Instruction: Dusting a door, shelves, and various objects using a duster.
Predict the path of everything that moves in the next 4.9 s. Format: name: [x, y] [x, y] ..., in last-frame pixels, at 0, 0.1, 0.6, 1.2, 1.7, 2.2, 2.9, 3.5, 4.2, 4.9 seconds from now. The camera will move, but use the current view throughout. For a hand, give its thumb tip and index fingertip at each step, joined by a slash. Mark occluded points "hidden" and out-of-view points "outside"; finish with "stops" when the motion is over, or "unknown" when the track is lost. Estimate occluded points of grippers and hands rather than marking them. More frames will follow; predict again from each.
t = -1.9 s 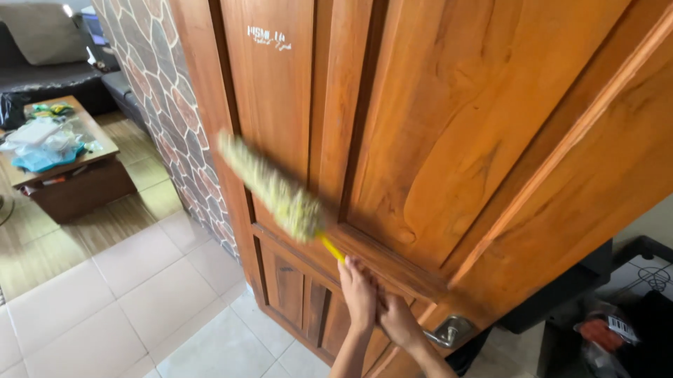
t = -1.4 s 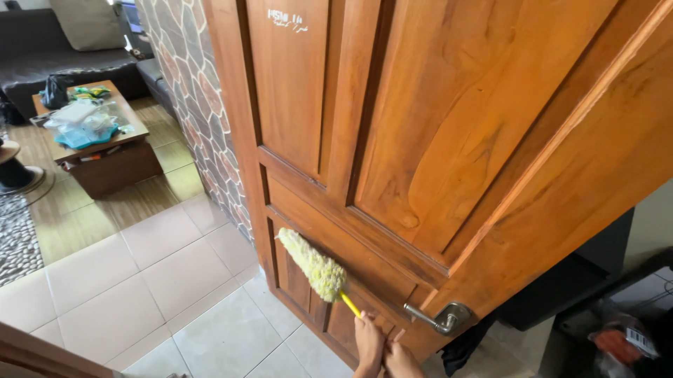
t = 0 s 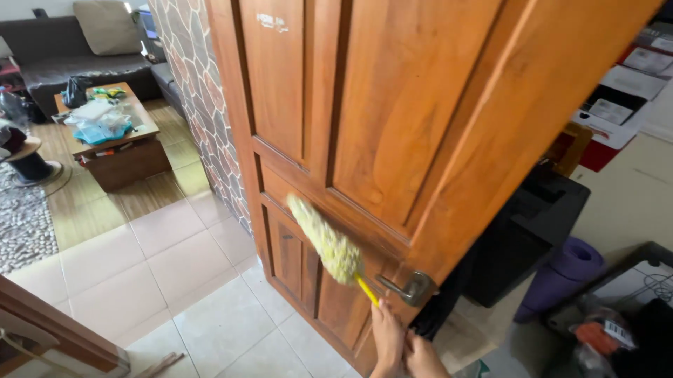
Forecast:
yellow fluffy duster: [336, 253] [348, 216] [374, 241] [371, 273] [359, 256] [362, 250] [379, 256] [374, 250] [372, 248] [343, 219]
left hand: [382, 301]/[391, 304] [406, 278]/[415, 283] [426, 290]/[436, 294] [432, 334]/[433, 336] [410, 313]/[409, 314] [426, 296]/[421, 303] [435, 307]/[438, 311] [419, 316]/[423, 316] [416, 304]/[418, 307] [366, 295]/[375, 299]
right hand: [405, 352]/[403, 355] [426, 321]/[424, 330] [447, 323]/[446, 334] [445, 364]/[438, 351] [426, 354]/[420, 353] [445, 333]/[439, 322] [458, 324]/[452, 319] [442, 314]/[441, 314] [442, 309]/[442, 310] [417, 279]/[418, 286]

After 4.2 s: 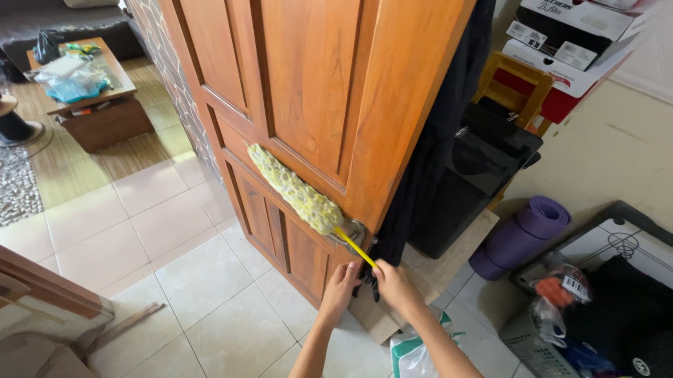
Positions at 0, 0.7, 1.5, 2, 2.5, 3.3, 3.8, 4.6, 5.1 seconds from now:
yellow fluffy duster: [312, 207] [284, 176] [197, 142] [202, 146] [195, 147] [192, 122] [214, 153] [266, 76] [297, 155]
left hand: [353, 263]/[358, 267] [304, 253]/[316, 258] [243, 195]/[253, 196] [228, 194]/[237, 196] [228, 195]/[236, 199] [209, 178]/[229, 181] [234, 218]/[249, 222] [285, 206]/[309, 209] [359, 214]/[373, 211]
right hand: [375, 269]/[377, 269] [350, 238]/[352, 245] [231, 217]/[232, 218] unknown

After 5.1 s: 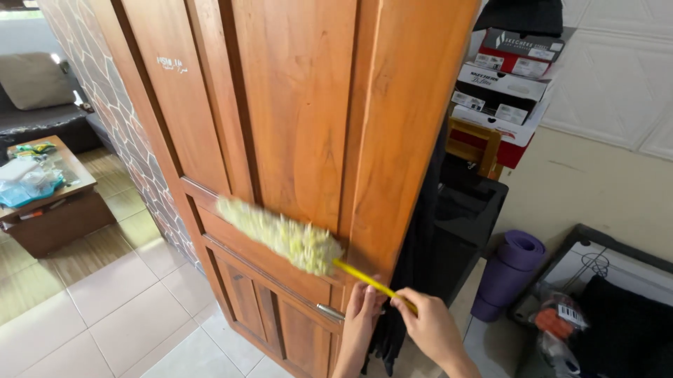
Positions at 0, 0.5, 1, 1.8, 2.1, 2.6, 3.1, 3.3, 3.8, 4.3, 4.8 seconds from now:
yellow fluffy duster: [299, 244] [319, 260] [314, 215] [304, 247] [285, 154] [249, 244] [225, 198] [219, 221] [203, 177] [208, 93] [211, 219]
left hand: [367, 287]/[378, 281] [377, 303]/[390, 299] [371, 306]/[383, 300] [370, 292]/[376, 287] [354, 241]/[358, 235] [315, 284]/[321, 280] [285, 257]/[294, 260] [282, 257]/[291, 260] [272, 213]/[279, 216] [255, 171]/[264, 175] [266, 242]/[275, 243]
right hand: [394, 298]/[395, 297] [408, 315]/[409, 319] [404, 305]/[405, 315] [389, 300]/[390, 311] [367, 253]/[363, 264] [319, 295]/[318, 293] [285, 272]/[286, 273] [277, 268]/[278, 273] [275, 229]/[275, 231] [265, 197]/[266, 203] [265, 257]/[267, 267]

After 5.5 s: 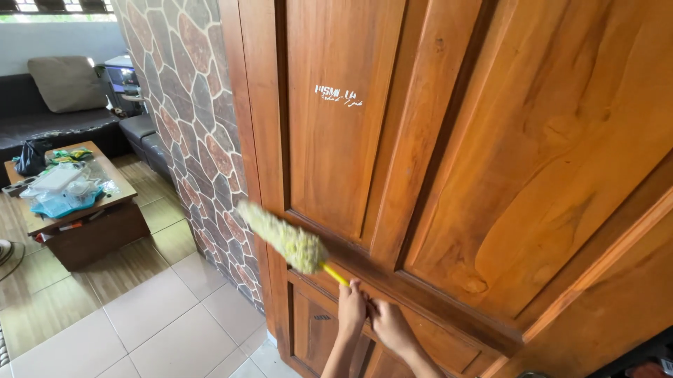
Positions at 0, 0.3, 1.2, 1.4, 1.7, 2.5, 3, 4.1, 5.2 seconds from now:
yellow fluffy duster: [293, 245] [303, 163] [299, 248] [307, 272] [343, 170] [332, 226] [385, 180] [403, 295] [457, 238]
left hand: [352, 281]/[359, 282] [367, 243]/[368, 244] [364, 300]/[367, 300] [364, 303]/[370, 305] [391, 267]/[390, 266] [398, 301]/[399, 302] [428, 291]/[426, 287] [479, 334]/[482, 337] [561, 332]/[550, 327]
right hand: [365, 303]/[367, 318] [371, 274]/[365, 275] [376, 329]/[374, 337] [377, 327]/[377, 334] [394, 302]/[388, 292] [404, 332]/[400, 337] [427, 325]/[420, 316] [507, 363]/[504, 368] [557, 364]/[546, 354]

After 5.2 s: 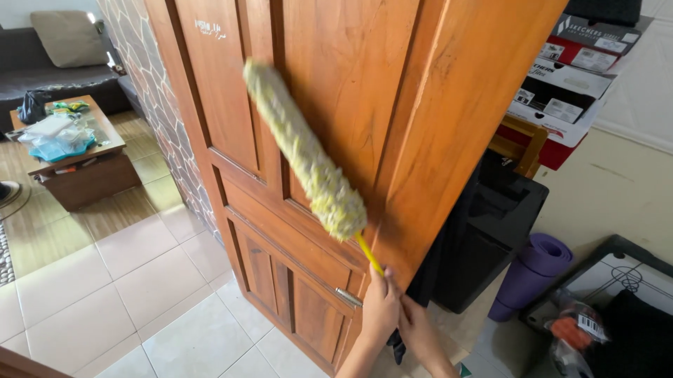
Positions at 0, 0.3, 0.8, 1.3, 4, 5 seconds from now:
yellow fluffy duster: [325, 186] [311, 260] [299, 207] [291, 159] [182, 155] outside
left hand: [392, 272]/[391, 270] [376, 298]/[378, 304] [367, 274]/[369, 277] [341, 240]/[344, 244] [188, 191]/[199, 196] [190, 98]/[184, 81]
right hand: [397, 304]/[394, 297] [388, 325]/[389, 328] [375, 299]/[373, 304] [347, 272]/[346, 275] unknown

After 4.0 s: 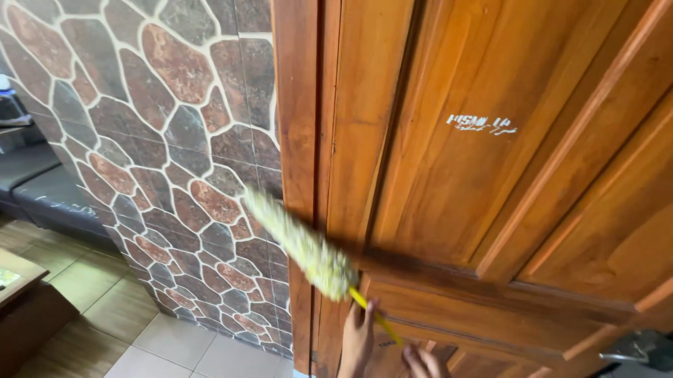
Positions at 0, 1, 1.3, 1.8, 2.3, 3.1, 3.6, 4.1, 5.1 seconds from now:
yellow fluffy duster: [317, 258] [432, 21] outside outside outside outside outside outside [666, 367]
left hand: [372, 302]/[378, 302] [391, 189]/[375, 169] [403, 158]/[350, 131] [434, 105]/[368, 76] [417, 113]/[350, 85] [374, 120]/[379, 129] [496, 248]/[476, 221] unknown

